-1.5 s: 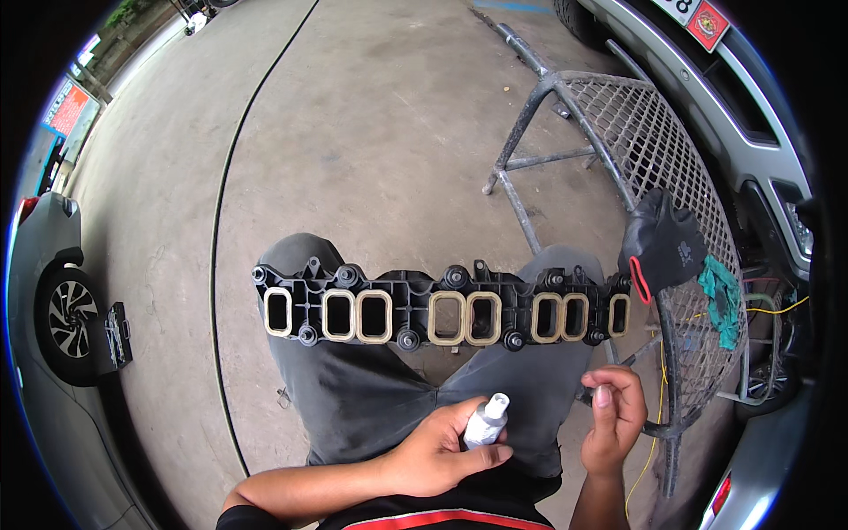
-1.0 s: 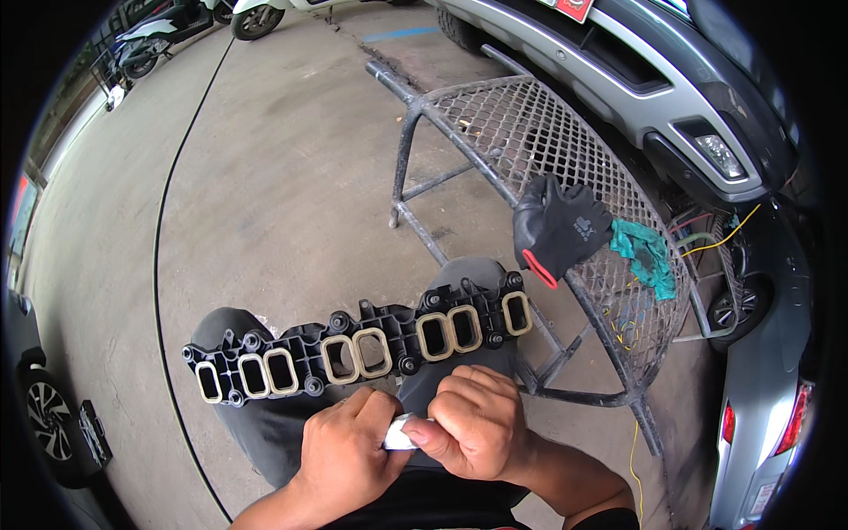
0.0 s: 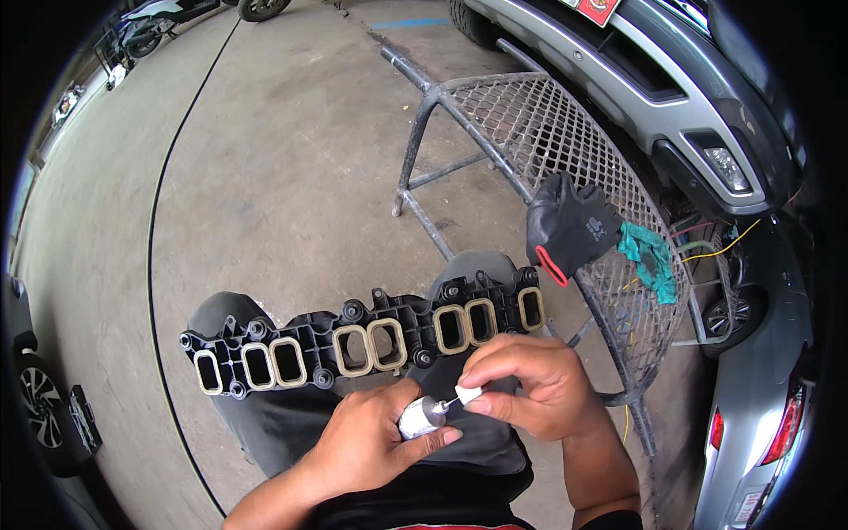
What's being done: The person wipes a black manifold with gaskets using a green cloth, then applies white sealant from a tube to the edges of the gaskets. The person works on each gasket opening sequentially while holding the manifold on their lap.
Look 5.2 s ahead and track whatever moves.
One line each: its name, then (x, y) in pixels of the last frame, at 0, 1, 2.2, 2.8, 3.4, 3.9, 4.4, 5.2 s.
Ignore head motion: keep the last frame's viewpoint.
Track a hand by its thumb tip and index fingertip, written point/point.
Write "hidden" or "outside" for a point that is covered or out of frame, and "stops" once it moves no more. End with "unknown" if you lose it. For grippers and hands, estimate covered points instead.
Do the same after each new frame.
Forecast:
silver-white sealant tube: (419, 419) (413, 412) (398, 409) (391, 415) (389, 419) (388, 420) (372, 418) (359, 418)
small white tube cap: (468, 392) (645, 261) stops
left hand: (452, 438)/(419, 423) (450, 422)/(413, 422) (419, 413)/(406, 406) (426, 417)/(397, 420) (424, 418)/(396, 421) (421, 420)/(395, 422) (417, 414)/(387, 418) (410, 414)/(377, 420)
right hand: (473, 407)/(465, 381) (645, 271)/(648, 268) (409, 465)/(410, 390) (574, 363)/(565, 292) (535, 370)/(547, 289) (530, 374)/(546, 292) (530, 379)/(549, 301) (524, 381)/(550, 310)

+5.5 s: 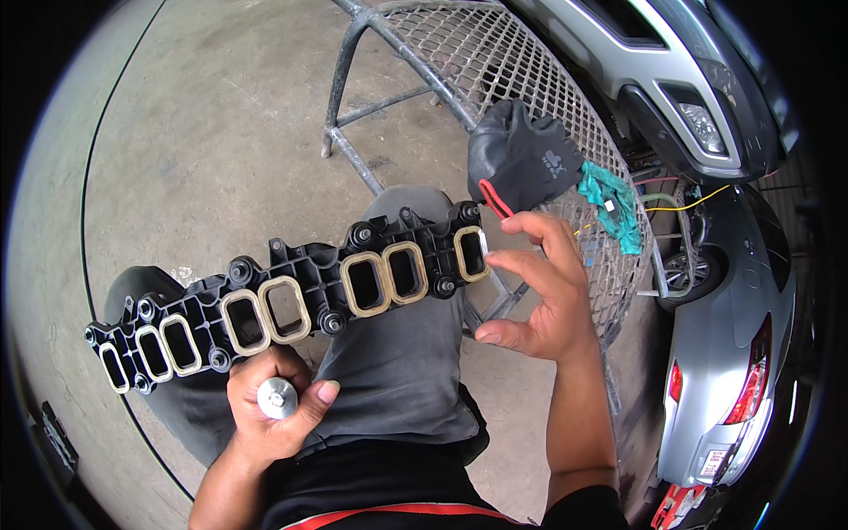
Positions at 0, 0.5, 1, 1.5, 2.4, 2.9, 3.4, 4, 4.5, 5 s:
right hand: (468, 343)/(498, 253) (468, 343)/(502, 260) (465, 345)/(503, 267) (462, 346)/(503, 271) (468, 361)/(499, 264) (461, 369)/(492, 268) (455, 383)/(491, 271) (432, 377)/(482, 273) (436, 373)/(486, 274) (427, 374)/(480, 276)

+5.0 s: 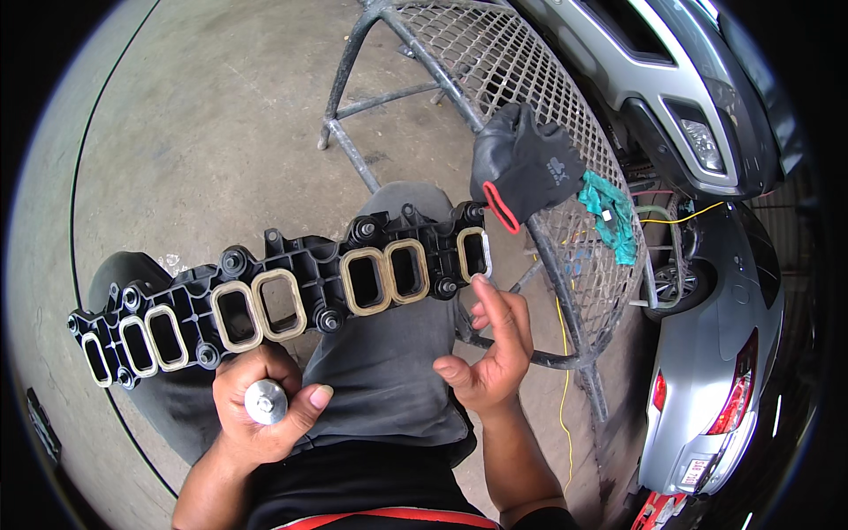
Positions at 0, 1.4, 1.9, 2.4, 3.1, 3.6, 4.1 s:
silver-white sealant tube: hidden hidden (266, 402) (267, 404) (283, 399) (329, 399) (323, 396)
right hand: (423, 377)/(479, 279) (446, 343)/(499, 274) (456, 337)/(494, 232) (449, 334)/(482, 226) (447, 421)/(468, 283) outside/(338, 395) (370, 527)/(338, 411)

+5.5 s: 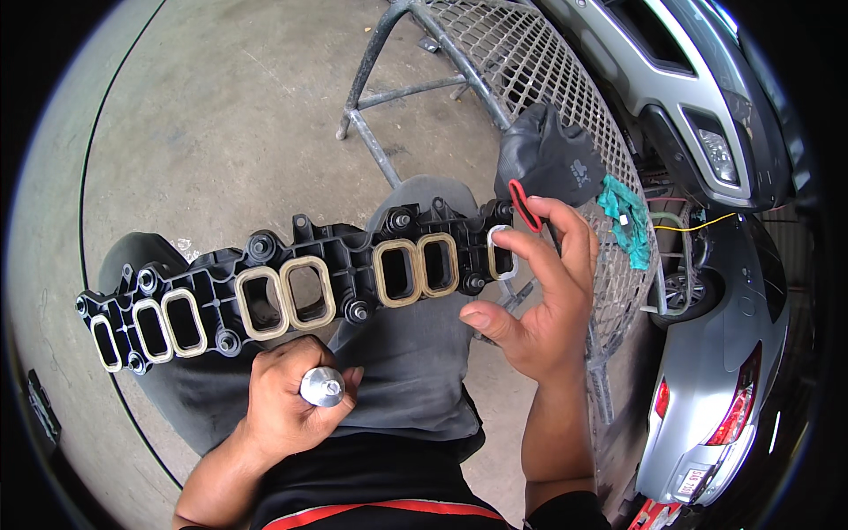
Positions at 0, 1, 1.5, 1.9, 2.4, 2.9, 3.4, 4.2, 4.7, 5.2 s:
silver-white sealant tube: (322, 386) (309, 383) stops
right hand: (449, 321)/(505, 248) (446, 330)/(504, 259) (452, 341)/(505, 273) (455, 345)/(507, 282) (457, 349)/(509, 281) (463, 341)/(508, 281) (465, 340)/(503, 281) (487, 338)/(529, 248) (472, 324)/(507, 229) (472, 313)/(510, 229)

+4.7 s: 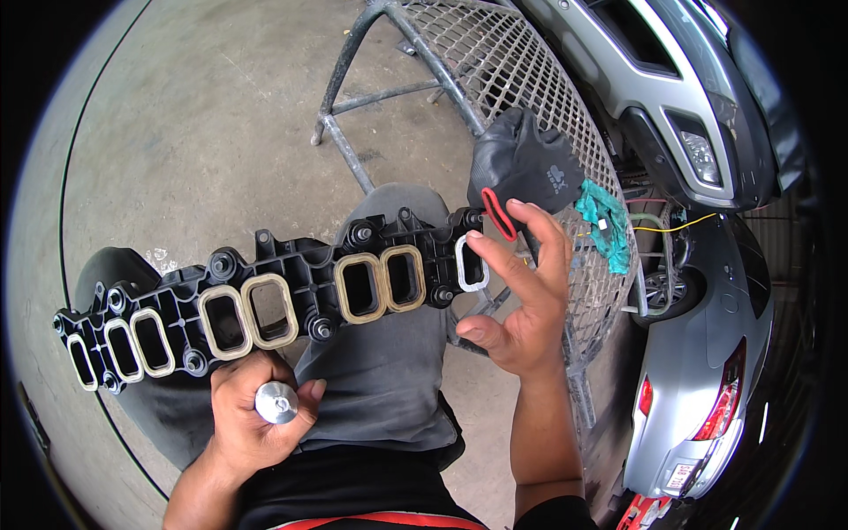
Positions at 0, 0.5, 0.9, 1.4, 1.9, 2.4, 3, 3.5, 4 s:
silver-white sealant tube: (276, 401) (277, 401) (276, 401) (275, 401) (276, 402) (277, 402) (278, 399) (282, 392) (305, 405)
left hand: (316, 389)/(285, 396) (317, 389)/(286, 396) (316, 388)/(286, 396) (316, 389)/(285, 398) (316, 389)/(286, 398) (315, 389)/(285, 397) (315, 387)/(286, 396) (323, 386)/(288, 399) (330, 412)/(301, 404)
right hand: (443, 340)/(479, 239) (443, 328)/(482, 240) (448, 320)/(489, 240) (449, 325)/(490, 236) (445, 324)/(490, 236) (447, 322)/(491, 237) (450, 325)/(489, 238) (471, 319)/(509, 247) outside/(328, 415)

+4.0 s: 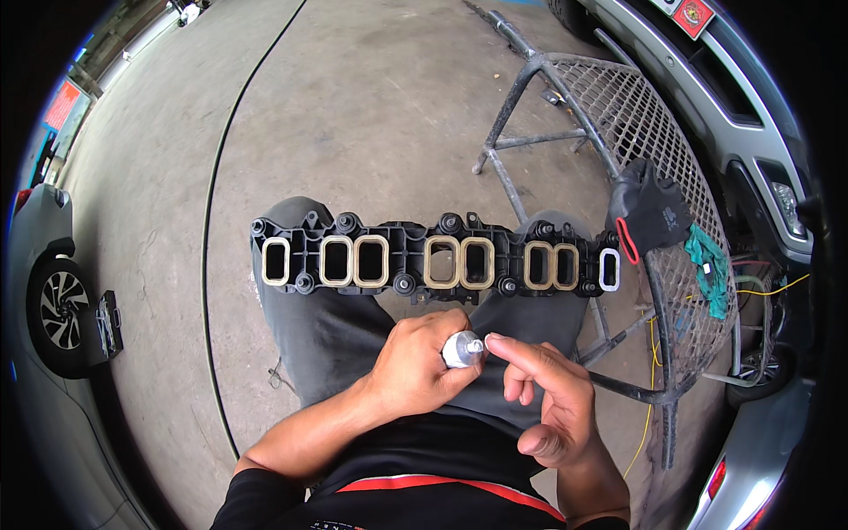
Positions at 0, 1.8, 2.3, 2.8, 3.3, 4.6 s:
silver-white sealant tube: (461, 350) (432, 341) (433, 339) (432, 339) hidden (442, 341)
left hand: (478, 361)/(459, 347) (468, 342)/(438, 341) stops
right hand: (515, 466)/(497, 337) (543, 327)/(582, 258) (546, 324)/(585, 262) (545, 325)/(585, 269) (543, 334)/(584, 278) (538, 338)/(577, 265)

